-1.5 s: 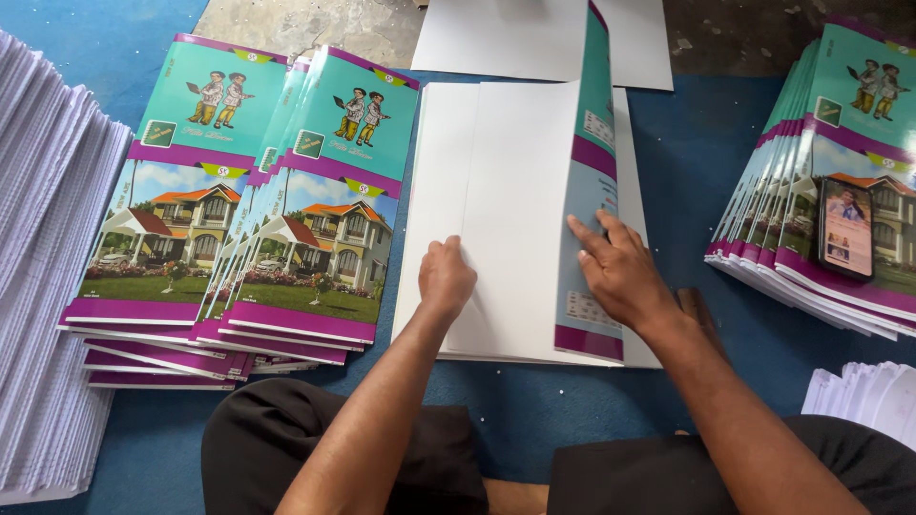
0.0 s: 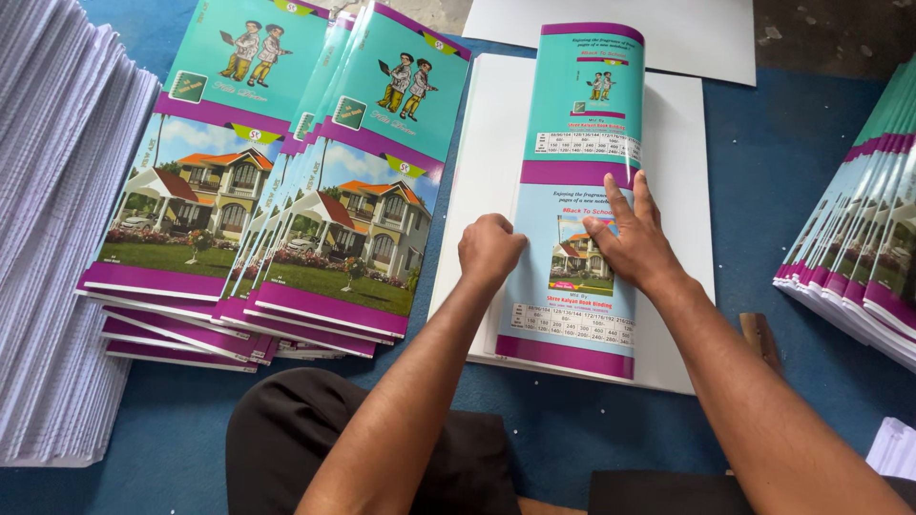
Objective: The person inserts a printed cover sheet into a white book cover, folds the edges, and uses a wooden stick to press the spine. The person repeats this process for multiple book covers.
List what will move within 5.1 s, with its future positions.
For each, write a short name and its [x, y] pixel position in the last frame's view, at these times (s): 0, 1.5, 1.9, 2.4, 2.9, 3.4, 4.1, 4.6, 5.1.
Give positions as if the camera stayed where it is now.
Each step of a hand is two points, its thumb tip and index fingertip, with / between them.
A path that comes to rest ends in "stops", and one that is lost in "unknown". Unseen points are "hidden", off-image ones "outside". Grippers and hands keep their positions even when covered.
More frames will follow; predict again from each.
flat brown wooden stick: [760, 343] [760, 343] [760, 343] [760, 343] [760, 343] [760, 343] [784, 371] [783, 319] [714, 264]
left hand: [521, 240]/[508, 233] [501, 241]/[499, 228] [529, 243]/[533, 237] [552, 273]/[545, 224] [564, 245]/[559, 226] [546, 263]/[564, 211] stops
right hand: [586, 221]/[608, 177] [576, 230]/[598, 190] [572, 233]/[595, 196] [572, 235]/[591, 200] [570, 236]/[591, 200] [669, 254]/[681, 229] [762, 374]/[780, 364] [755, 322]/[760, 306] [697, 274]/[685, 252]

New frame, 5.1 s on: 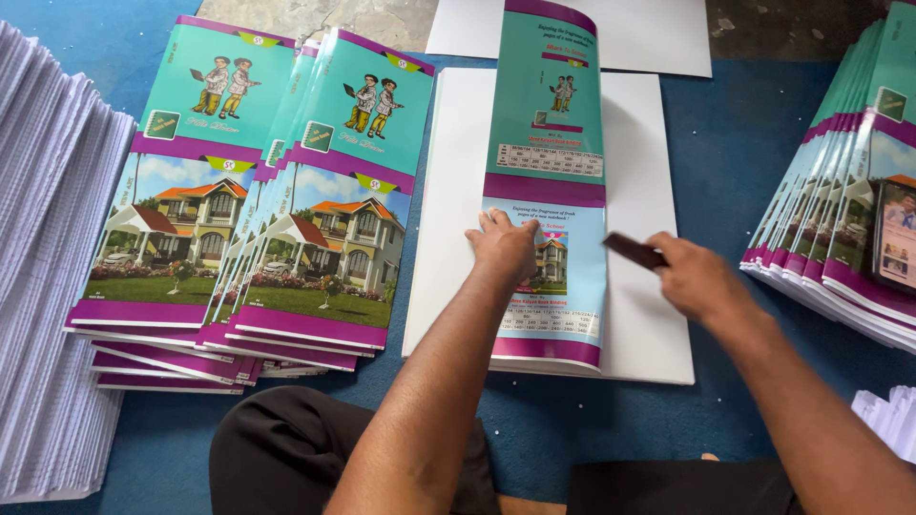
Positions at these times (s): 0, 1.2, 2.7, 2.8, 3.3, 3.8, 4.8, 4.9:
flat brown wooden stick: [651, 259] [590, 161] [596, 66] [593, 67] [591, 105] [600, 167] [605, 303] [604, 320]
left hand: [518, 271]/[533, 221] [527, 252]/[533, 228] [511, 265]/[523, 220] [511, 263]/[524, 220] stops
right hand: [662, 267]/[650, 247] [615, 189]/[596, 167] [615, 95]/[620, 86] [610, 107]/[615, 82] [607, 141]/[600, 118] [608, 191]/[596, 168] [614, 296]/[584, 276] [611, 308]/[584, 290]

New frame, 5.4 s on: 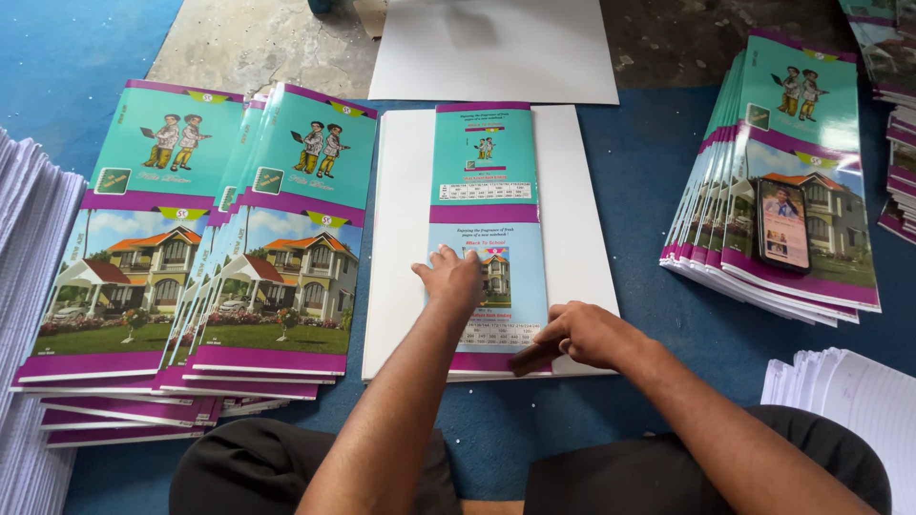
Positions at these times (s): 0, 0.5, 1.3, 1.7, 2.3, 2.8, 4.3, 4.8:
teal and purple printed book cover: [487, 226] [484, 227] [474, 227] [460, 208] [386, 193] [310, 213] [302, 219] [302, 219]
teal and purple printed book cover: hidden hidden [575, 259] [575, 259] [575, 259] [575, 259] [492, 237] [492, 234]
flat brown wooden stick: [541, 356] [604, 325] hidden hidden hidden hidden hidden [676, 327]
left hand: [469, 273]/[469, 257] [531, 296]/[513, 268] [525, 300]/[526, 274] [485, 276]/[486, 266] [352, 234]/[356, 222] [248, 248]/[257, 226] [398, 306]/[389, 300] [387, 296]/[383, 291]
right hand: [559, 345]/[532, 338] [610, 334]/[601, 318] [606, 302]/[636, 286] [595, 309]/[624, 303] [593, 307]/[620, 302] [587, 309]/[617, 294] [602, 292]/[614, 299] [601, 284]/[612, 288]

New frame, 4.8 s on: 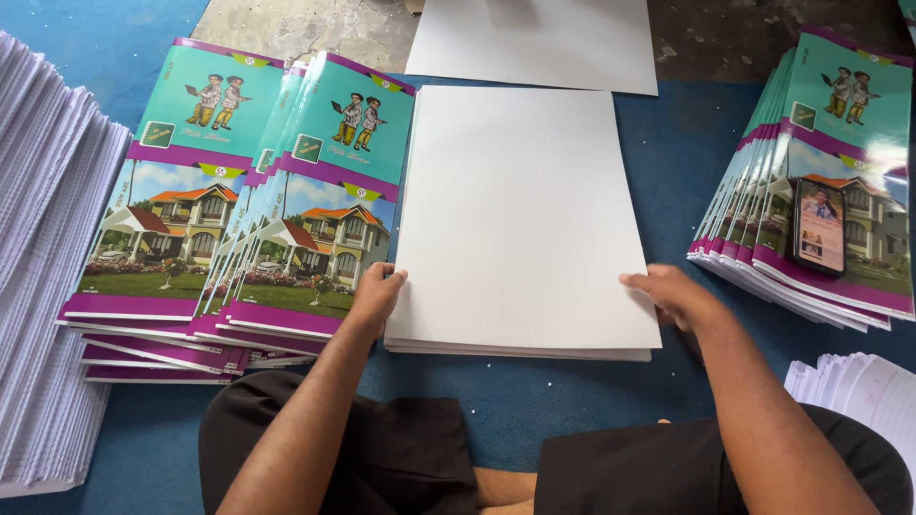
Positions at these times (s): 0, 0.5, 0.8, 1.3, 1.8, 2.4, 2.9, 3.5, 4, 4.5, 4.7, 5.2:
teal and purple printed book cover: [520, 215] [530, 217] [541, 211] [541, 210] [528, 208] [481, 186] [476, 183] [476, 190] stops
left hand: [405, 274]/[400, 269] [425, 282]/[418, 273] [446, 284]/[437, 273] [450, 285]/[443, 257] [459, 263]/[464, 264] [483, 255]/[474, 265] [473, 262]/[449, 253] [467, 259]/[441, 246] [451, 258]/[443, 249] [450, 258]/[445, 250] [450, 256]/[447, 244] [492, 267]/[480, 248]
right hand: [620, 278]/[630, 284] [642, 252]/[644, 244] [654, 252]/[653, 227] [570, 250]/[609, 217] [546, 270]/[548, 228] [490, 270]/[491, 238] [504, 221]/[524, 178] [500, 231]/[522, 189] [493, 236]/[515, 193] [493, 239]/[515, 196] [493, 240]/[515, 197] [509, 219]/[519, 191]

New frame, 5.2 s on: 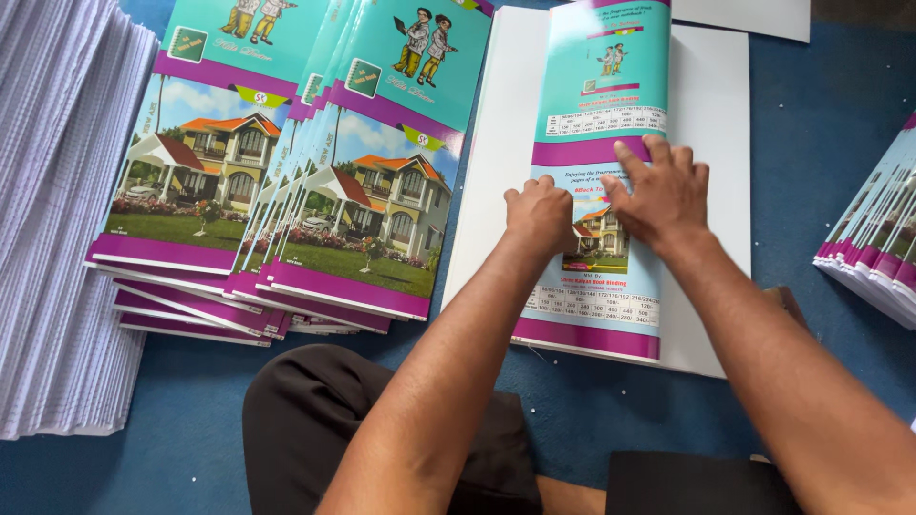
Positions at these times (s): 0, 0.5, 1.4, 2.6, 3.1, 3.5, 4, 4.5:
flat brown wooden stick: [789, 306] [789, 306] [789, 306] [685, 238] [672, 185] [659, 112] [674, 42] [675, 22]
left hand: [573, 240]/[560, 215] [578, 222]/[589, 194] [598, 268]/[588, 189] [599, 270]/[592, 185] [599, 269]/[593, 183] [595, 268]/[592, 185] [591, 260]/[590, 180] [587, 261]/[584, 181]
right hand: [604, 185]/[620, 148] [597, 190]/[619, 148] [689, 209]/[693, 181] [698, 244]/[663, 212] [678, 197]/[649, 169] [661, 137]/[648, 108] [678, 62]/[675, 34] [677, 47]/[686, 22]

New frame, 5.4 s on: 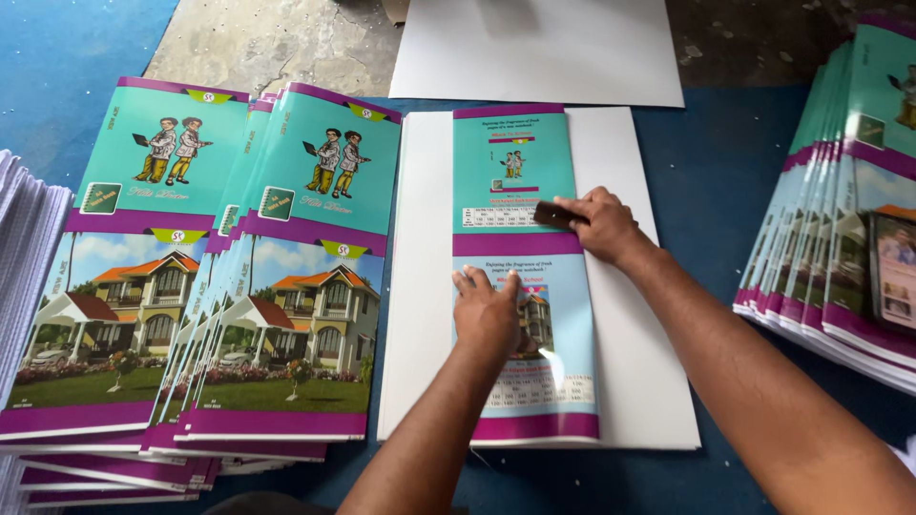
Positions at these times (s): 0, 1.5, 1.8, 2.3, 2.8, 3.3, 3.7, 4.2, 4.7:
teal and purple printed book cover: [518, 255] [519, 253] [522, 250] [515, 254] [512, 259] [467, 245] [427, 214] [338, 228] [317, 236]
flat brown wooden stick: [565, 217] [598, 418] [612, 422] [716, 396] [731, 399] [738, 402] [746, 411] [746, 411] hidden
left hand: [529, 354]/[512, 272] [531, 342]/[507, 271] [537, 328]/[534, 303] [618, 364]/[590, 293] [593, 343]/[584, 308] [511, 316]/[509, 274] [437, 273]/[432, 237] [288, 257]/[265, 240] [292, 289]/[234, 275]
right hand: [573, 225]/[556, 203] [614, 405]/[580, 396] [629, 414]/[596, 402] [705, 390]/[690, 375] [733, 378]/[724, 354] [716, 362]/[710, 330] [701, 360]/[713, 332] [692, 366]/[706, 333] [690, 364]/[704, 337]

